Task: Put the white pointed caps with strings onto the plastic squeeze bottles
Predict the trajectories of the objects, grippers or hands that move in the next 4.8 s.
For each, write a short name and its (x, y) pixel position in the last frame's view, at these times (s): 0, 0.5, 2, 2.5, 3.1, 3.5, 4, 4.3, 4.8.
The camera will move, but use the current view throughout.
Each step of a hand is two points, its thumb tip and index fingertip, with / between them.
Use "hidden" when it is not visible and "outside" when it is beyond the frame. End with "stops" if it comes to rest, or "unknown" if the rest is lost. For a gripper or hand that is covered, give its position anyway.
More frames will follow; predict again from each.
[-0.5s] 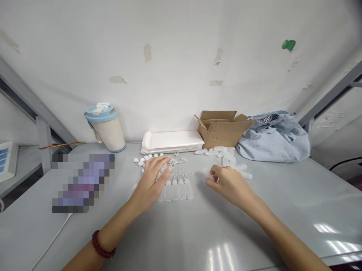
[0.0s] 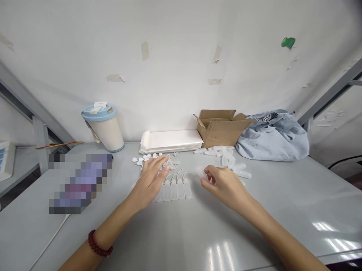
translucent plastic squeeze bottle: (202, 174) (200, 175) (194, 179) (193, 176) (191, 181) (186, 189) stops
white pointed cap with string: hidden hidden (183, 163) (188, 166) (190, 170) (184, 182) (183, 185) (184, 186) (183, 183)
left hand: (167, 166)/(169, 157) (167, 166)/(168, 154) (170, 174)/(186, 166) (177, 185)/(190, 167) (177, 189)/(191, 171) (180, 180)/(182, 183) (183, 183)/(180, 178) (182, 187)/(180, 181) (183, 185)/(181, 183)
right hand: (205, 179)/(206, 180) (204, 180)/(205, 180) (196, 175)/(191, 166) (194, 177)/(190, 171) (189, 184)/(192, 189) (184, 196)/(185, 196) (183, 199)/(182, 189) (185, 197)/(183, 186) (185, 197)/(182, 177)

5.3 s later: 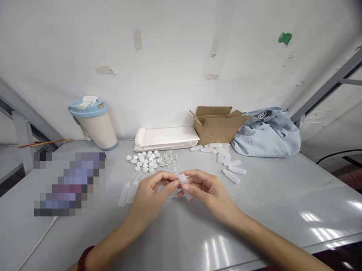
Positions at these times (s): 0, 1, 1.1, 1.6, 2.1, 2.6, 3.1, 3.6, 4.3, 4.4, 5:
translucent plastic squeeze bottle: (231, 176) (231, 176) (231, 176) (231, 176) (231, 176) (231, 176) (230, 177) (218, 175) (194, 172) (194, 172) (188, 179)
left hand: (178, 180)/(178, 183) (187, 193)/(192, 179) (187, 192)/(193, 178) (188, 193)/(193, 179) (188, 193)/(192, 181) (189, 192)/(188, 180) (174, 172)/(173, 171) (172, 167)/(176, 161) (159, 161)/(186, 179) (159, 161)/(186, 178) (168, 173)/(182, 175)
right hand: (185, 186)/(180, 177) (186, 181)/(182, 181) (187, 180)/(183, 180) (188, 179)/(186, 184) (188, 181)/(187, 180) (190, 181)/(188, 178) (227, 171)/(226, 167) (220, 178)/(218, 177) (195, 174)/(189, 168) (194, 175)/(188, 168) (190, 183)/(183, 174)

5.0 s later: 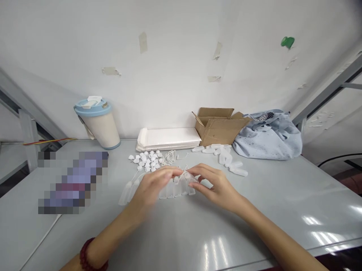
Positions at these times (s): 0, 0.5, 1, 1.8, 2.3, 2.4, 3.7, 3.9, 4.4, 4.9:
translucent plastic squeeze bottle: (191, 179) (190, 185) (190, 186) (196, 185) stops
white pointed cap with string: (185, 174) (188, 174) (188, 174) (194, 173) (194, 175) stops
white pointed cap with string: hidden hidden hidden hidden hidden hidden hidden hidden (179, 156) (162, 159)
left hand: (171, 173)/(185, 175) (184, 198)/(194, 178) (187, 195)/(191, 178) (193, 191)/(195, 171) (198, 193)/(196, 173) (198, 193)/(196, 175) (175, 159)/(181, 161) (177, 158)/(179, 162) (179, 154)/(182, 158) (165, 162)/(163, 155)
right hand: (192, 183)/(185, 174) (190, 183)/(185, 176) (192, 180)/(182, 177) (197, 174)/(192, 181) (201, 178)/(200, 185) (200, 179)/(198, 185) (220, 152)/(215, 150) (216, 154)/(209, 149) (208, 155)/(196, 148) (208, 156)/(196, 154)

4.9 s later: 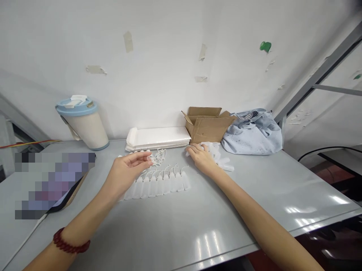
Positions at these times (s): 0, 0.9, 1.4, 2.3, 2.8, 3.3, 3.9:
translucent plastic squeeze bottle: (188, 153) (174, 176) (174, 178) (173, 180) (177, 180) (180, 179) (181, 181)
white pointed cap with string: (150, 157) (168, 174) (169, 175) (169, 177) (168, 180) (178, 169) (180, 170)
left hand: (153, 160)/(151, 154) (165, 173)/(165, 170) (167, 173)/(170, 172) (169, 180)/(174, 180) (171, 181)/(172, 187) (177, 186)/(179, 169) (179, 183)/(184, 172)
right hand: (197, 153)/(186, 153) (177, 179)/(167, 172) (176, 182)/(167, 174) (180, 183)/(165, 176) (175, 184)/(165, 179) (179, 171)/(171, 169) (181, 176)/(178, 183)

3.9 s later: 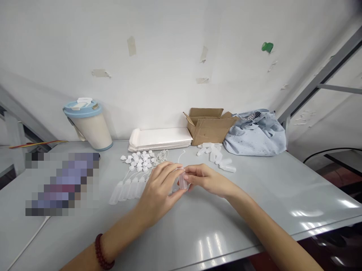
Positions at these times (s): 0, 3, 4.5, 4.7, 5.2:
translucent plastic squeeze bottle: (183, 181) (194, 180) stops
translucent plastic squeeze bottle: hidden hidden (199, 150) (189, 156) (170, 177)
white pointed cap with string: (182, 170) (190, 172) stops
white pointed cap with string: hidden hidden (159, 145) (158, 156) (165, 170)
right hand: (182, 176)/(179, 183) (205, 153)/(198, 152) (203, 154)/(193, 149) (191, 162)/(186, 154) (173, 185)/(169, 169)

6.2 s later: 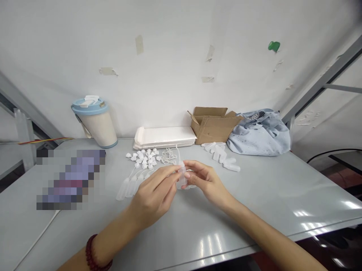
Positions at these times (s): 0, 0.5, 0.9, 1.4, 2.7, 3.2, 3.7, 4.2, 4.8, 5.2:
translucent plastic squeeze bottle: (182, 176) (182, 179) (135, 220) (114, 233) (117, 227) stops
translucent plastic squeeze bottle: hidden hidden hidden hidden hidden hidden hidden (221, 151) (197, 156) (177, 177)
white pointed cap with string: (181, 165) (182, 166) (139, 200) (121, 210) (124, 208) (121, 211) (121, 211) (121, 211) (121, 211) hidden
white pointed cap with string: hidden hidden hidden hidden hidden hidden hidden (147, 146) (153, 164) (165, 177)
left hand: (172, 180)/(184, 175) (181, 184)/(186, 168) (135, 226)/(144, 203) (111, 236)/(126, 215) (116, 237)/(130, 210) (160, 165)/(163, 165) (171, 159)/(172, 162) (147, 150)/(146, 150) (152, 165)/(153, 168) (163, 175)/(163, 183)
right hand: (184, 174)/(179, 165) (186, 177)/(174, 168) (183, 179)/(176, 178) (187, 169)/(184, 169) (193, 161)/(191, 163) (209, 151)/(205, 150) (218, 149)/(212, 146) (219, 149)/(218, 145) (199, 157)/(195, 150) (181, 183)/(174, 174)

